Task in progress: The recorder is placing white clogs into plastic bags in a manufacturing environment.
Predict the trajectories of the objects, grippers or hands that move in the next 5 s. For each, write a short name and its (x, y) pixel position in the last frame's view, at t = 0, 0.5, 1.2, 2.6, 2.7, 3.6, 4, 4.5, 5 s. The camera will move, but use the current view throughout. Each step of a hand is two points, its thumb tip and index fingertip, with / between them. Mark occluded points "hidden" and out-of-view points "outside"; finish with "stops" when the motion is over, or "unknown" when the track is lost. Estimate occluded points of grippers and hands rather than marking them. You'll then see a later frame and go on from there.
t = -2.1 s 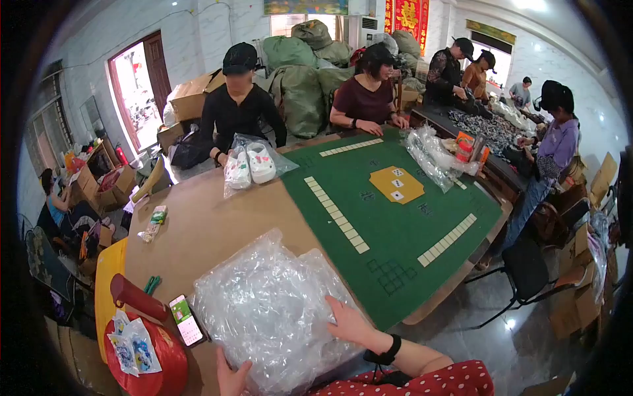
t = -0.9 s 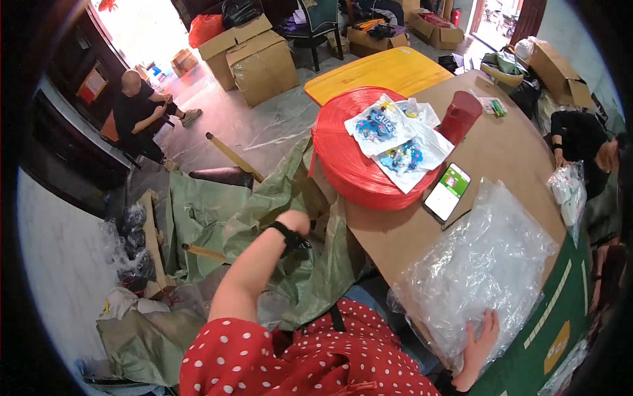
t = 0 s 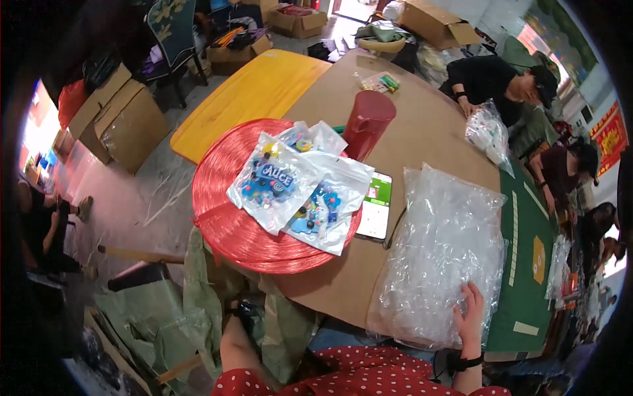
bagged pair of white clogs: (247, 312) (245, 313) (205, 343) (470, 260) (463, 259) (476, 260) (471, 252) (470, 255) (464, 254)
left hand: (254, 296)/(258, 296) (247, 301)/(253, 300) (185, 376)/(163, 350) (436, 302)/(445, 270) (428, 288)/(424, 257) (442, 281)/(436, 254) (453, 257)/(466, 227) (450, 259)/(447, 227) (443, 308)/(457, 282)
right hand: (455, 309)/(465, 289) (452, 307)/(464, 288) (446, 303)/(459, 287) (473, 312)/(492, 284) (477, 302)/(488, 285) (495, 290)/(511, 275) (465, 261)/(487, 236) (475, 265)/(487, 243) (480, 286)/(485, 281)

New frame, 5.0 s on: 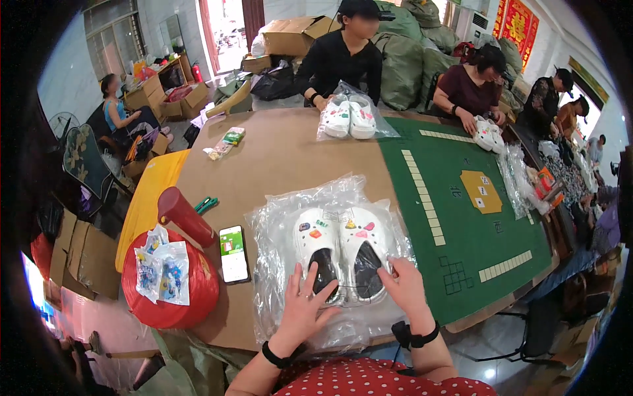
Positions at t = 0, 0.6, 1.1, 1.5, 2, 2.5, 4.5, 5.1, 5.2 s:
bagged pair of white clogs: (339, 253) (338, 257) (340, 257) (339, 261) (338, 259) (335, 257) (334, 252) (327, 243) (325, 246)
left hand: (340, 312)/(336, 284) (343, 274)/(341, 253) (341, 271)/(346, 254) (344, 289)/(347, 261) (324, 320)/(299, 288) (312, 314)/(279, 275) (295, 324)/(282, 302) (280, 291)/(289, 296) (284, 295)/(293, 300)
right hand: (379, 273)/(389, 263) (372, 292)/(379, 274) (371, 288)/(380, 273) (376, 285)/(384, 273) (372, 290)/(386, 271) (360, 313)/(380, 271) (382, 315)/(387, 295) (390, 266)/(399, 252) (388, 263)/(393, 252)

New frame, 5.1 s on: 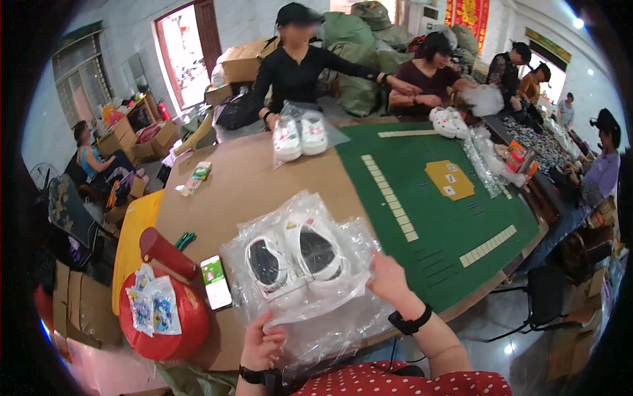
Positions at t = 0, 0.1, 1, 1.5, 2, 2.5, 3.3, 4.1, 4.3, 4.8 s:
bagged pair of white clogs: (295, 259) (295, 263) (300, 291) (298, 295) (301, 292) (298, 293) (289, 257) (297, 257) (302, 265) (299, 271)
empty clear plastic bag: hidden hidden (379, 170) (393, 164) (367, 179) (261, 137) stops
left hand: (260, 312)/(269, 315) (265, 314)/(274, 318) (280, 348)/(287, 335) (279, 348)/(283, 342) (278, 349)/(284, 340) (280, 348)/(286, 339) (252, 316)/(265, 308) (280, 314)/(288, 305) (291, 323)/(290, 319) (285, 328)/(284, 326)
right hand: (361, 271)/(367, 255) (359, 268)/(363, 257) (427, 166)/(424, 163) (449, 157)/(450, 155) (409, 183)/(407, 180) (386, 220)/(399, 198) (378, 300)/(374, 295) (363, 335)/(360, 326) (370, 302)/(376, 280) (369, 316)/(368, 299)

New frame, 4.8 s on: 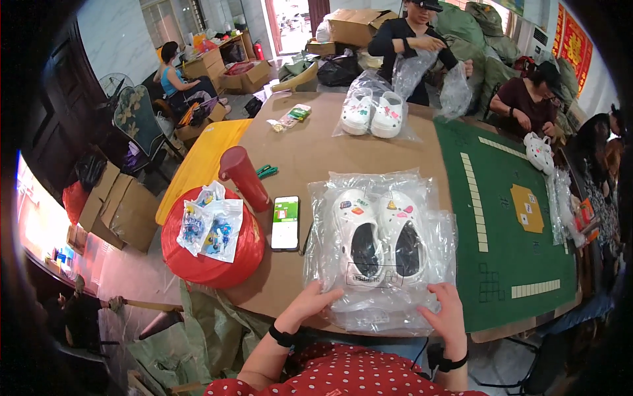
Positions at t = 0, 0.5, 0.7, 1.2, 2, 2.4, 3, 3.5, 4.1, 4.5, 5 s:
left hand: (341, 291)/(339, 288) (336, 298)/(332, 285) (329, 308)/(321, 281) (304, 315)/(296, 291) (304, 312)/(306, 303) (305, 312)/(308, 305) (307, 312)/(306, 311) (290, 299)/(291, 299) (289, 296)/(284, 292) (391, 325)/(402, 307) (388, 319)/(394, 312)
right hand: (423, 308)/(431, 292) (434, 315)/(439, 309) (442, 314)/(445, 307) (444, 310)/(449, 302) (387, 315)/(391, 308) (315, 315)/(319, 305) (314, 319)/(317, 310) (375, 324)/(376, 317) (429, 318)/(435, 312) (424, 322)/(430, 319) (403, 326)/(408, 317)

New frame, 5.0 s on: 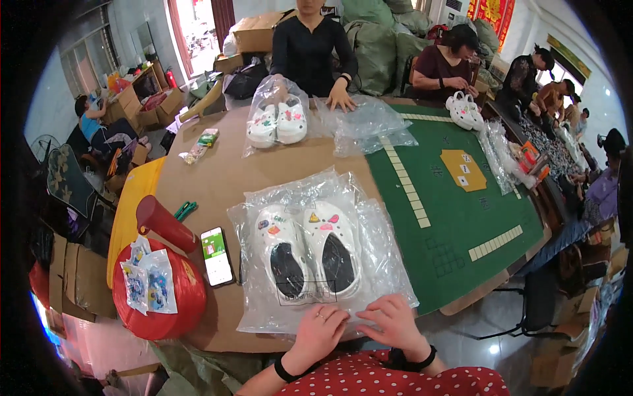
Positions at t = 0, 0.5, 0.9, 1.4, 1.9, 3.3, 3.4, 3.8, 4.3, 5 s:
bagged pair of white clogs: (307, 253) (306, 249) (304, 252) (307, 249) (314, 241) (309, 251) stops
unbagged pair of white clogs with charms: (465, 111) (465, 111) (465, 111) (465, 111) (465, 111) (465, 111) (465, 111) (465, 111) (465, 111) (396, 165)
left hand: (345, 324)/(347, 316) (343, 327)/(343, 322) (338, 324)/(338, 317) (367, 325)/(367, 317) (350, 322)/(351, 315) (263, 310)/(259, 304) (264, 310)/(259, 303) (251, 316)/(241, 305) (270, 301)/(254, 288) (273, 307)/(252, 295)
right hand: (362, 325)/(363, 317) (367, 324)/(364, 318) (374, 322)/(376, 314) (374, 321)/(378, 318) (377, 317)/(381, 314) (491, 209)/(494, 208) (505, 197)/(507, 194) (485, 184)/(490, 176) (447, 162)/(448, 156) (395, 154)/(401, 143)

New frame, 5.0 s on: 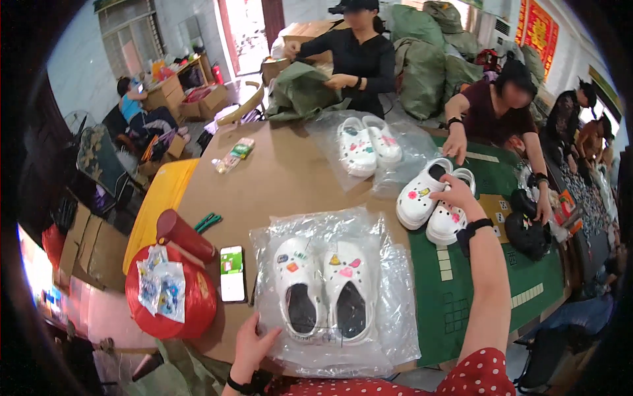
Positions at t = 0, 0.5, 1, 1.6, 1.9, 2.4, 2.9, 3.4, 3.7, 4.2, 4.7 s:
bagged pair of white clogs: (323, 291) (323, 291) (323, 291) (329, 295) (323, 296) (300, 302) (208, 358) outside (174, 395) (222, 372) (211, 349)
unbagged pair of white clogs with charms: (435, 201) (445, 263) (433, 304) (441, 302) stops
green woven sack: (193, 368) (193, 368) (193, 368) (193, 368) (193, 368) (193, 368) (193, 368) (193, 368) (201, 370) (193, 387) (185, 377)
left hand: (279, 330)/(262, 314) (282, 333)/(266, 310) (294, 330)/(290, 313) (308, 342)/(303, 315) (273, 343)/(279, 314) (270, 347)/(265, 311) (159, 388)/(180, 374) outside outside/(151, 392) (200, 358)/(209, 356) (192, 352)/(195, 357)
right hand: (435, 197)/(443, 185) (472, 249)/(463, 246) (444, 321)/(466, 297) (367, 319)/(384, 302) (365, 346)/(389, 307) (321, 358)/(360, 319) (316, 390)/(306, 357) outside/(223, 395) (242, 378)/(230, 377) (250, 379)/(241, 378) (252, 380)/(242, 378)

